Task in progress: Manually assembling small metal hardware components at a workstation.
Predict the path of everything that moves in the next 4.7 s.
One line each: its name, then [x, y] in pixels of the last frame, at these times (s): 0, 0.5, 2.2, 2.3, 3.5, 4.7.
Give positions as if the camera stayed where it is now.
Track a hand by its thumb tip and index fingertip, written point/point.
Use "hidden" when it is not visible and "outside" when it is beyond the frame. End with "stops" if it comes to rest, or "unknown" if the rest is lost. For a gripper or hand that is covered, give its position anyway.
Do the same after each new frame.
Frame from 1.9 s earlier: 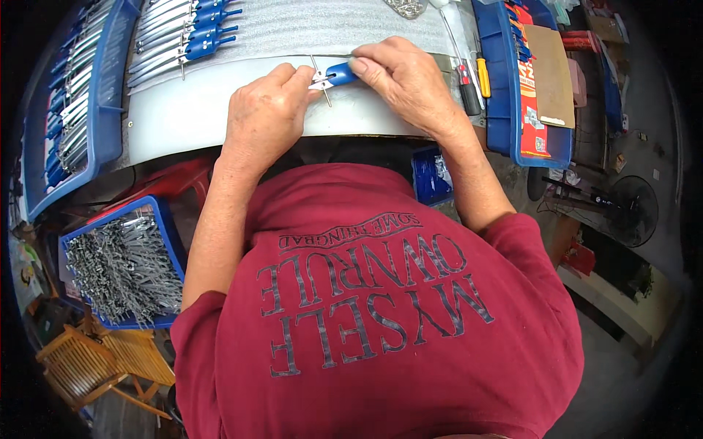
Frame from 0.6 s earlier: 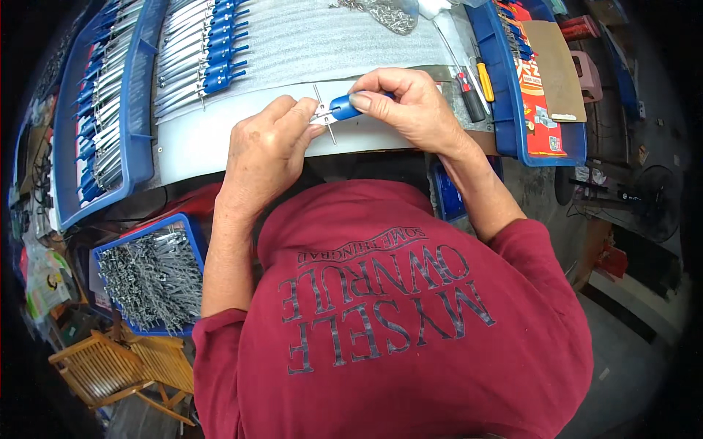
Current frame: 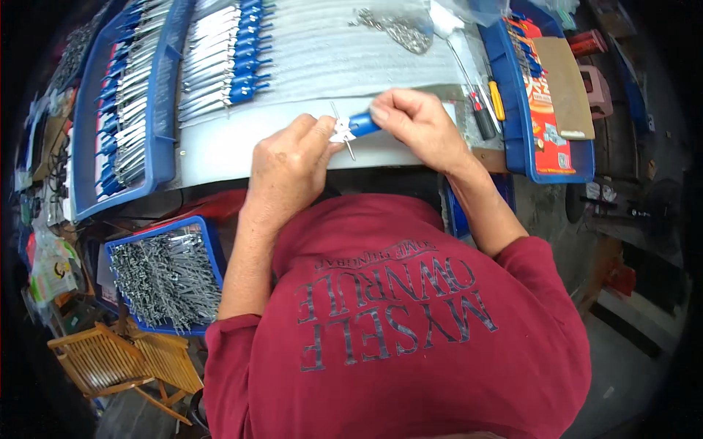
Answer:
metal drawing compass with blue head: [343, 131] [339, 142] [234, 5] [235, 4] [235, 4] hidden
left hand: [338, 145]/[331, 125] [333, 154]/[328, 141] [229, 13]/[228, 3] [230, 13]/[229, 3] [230, 13]/[229, 3] [169, 324]/[169, 326]
right hand: [374, 112]/[371, 119] [365, 126]/[369, 130] [372, 112]/[370, 100] [373, 112]/[370, 100] [372, 110]/[370, 100] [392, 88]/[387, 78]

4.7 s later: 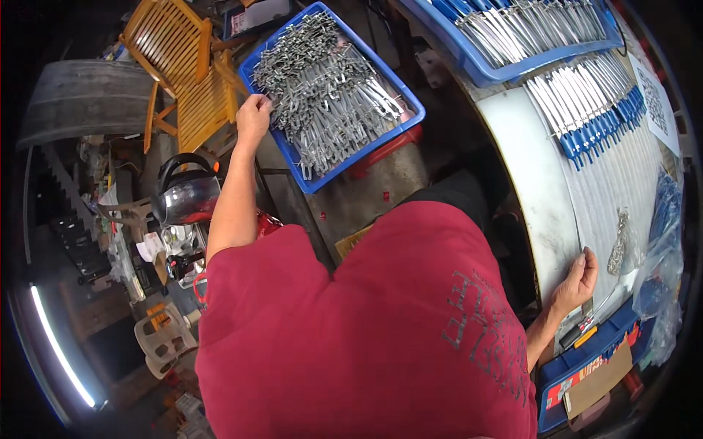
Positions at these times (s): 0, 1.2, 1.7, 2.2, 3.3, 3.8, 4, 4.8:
bare metal compass legs with cross screw: hidden hidden hidden hidden [532, 193] [568, 244] [568, 237] [563, 235]
left hand: [269, 102]/[266, 102] [298, 98]/[293, 95] [289, 98]/[287, 100] [278, 92]/[274, 97] [538, 153]/[528, 157] [573, 231]/[585, 223] [578, 236]/[579, 233] [572, 232]/[574, 227]

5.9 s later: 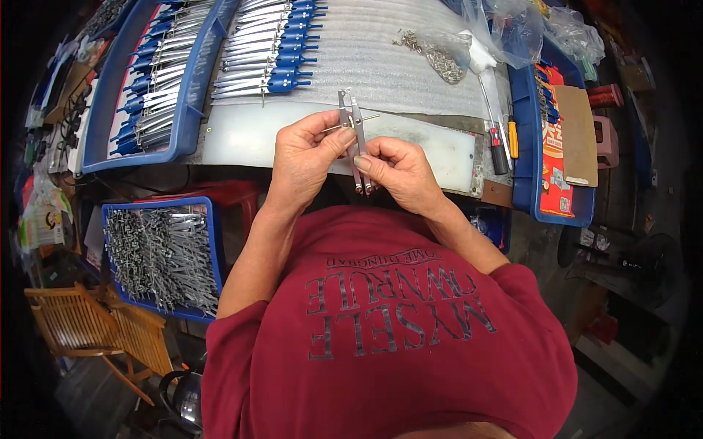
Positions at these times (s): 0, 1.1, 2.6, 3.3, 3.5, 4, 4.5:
bare metal compass legs with cross screw: [356, 143] [365, 155] [370, 141] stops
left hand: [352, 131]/[356, 119] [363, 146]/[367, 131] [370, 152]/[376, 148] stops
right hand: [359, 162]/[358, 167] [371, 129]/[368, 129] [386, 108]/[383, 113] [384, 112]/[381, 127] [379, 117]/[385, 131] [375, 125]/[377, 125] [372, 129]/[381, 128]

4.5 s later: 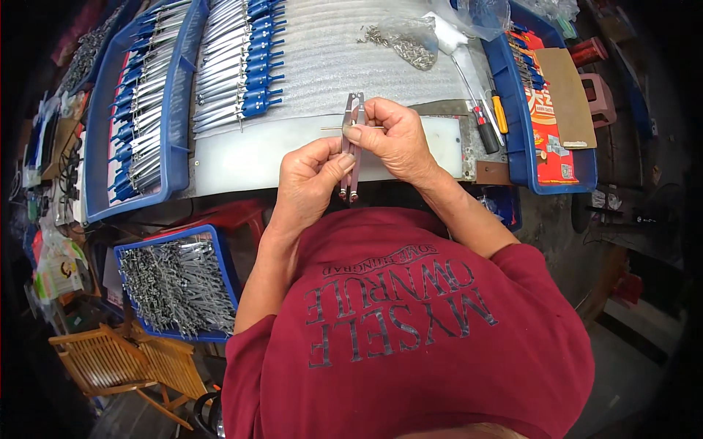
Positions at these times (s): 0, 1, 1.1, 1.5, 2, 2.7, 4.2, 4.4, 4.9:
bare metal compass legs with cross screw: [351, 147] [352, 148] [351, 147] [353, 150] [356, 149] [353, 149] [355, 158] stops
left hand: [351, 159]/[356, 149] [351, 157]/[358, 150] [350, 156]/[357, 150] [353, 160]/[359, 152] [355, 159]/[361, 151] [350, 158]/[359, 151] [352, 163]/[359, 160] stops
right hand: [347, 134]/[356, 131] [346, 135]/[347, 124] [347, 135]/[347, 123] [348, 129]/[358, 138] [348, 131]/[364, 137] [357, 122]/[360, 123] [364, 109]/[362, 111] [365, 110]/[364, 111] [370, 110]/[369, 112]

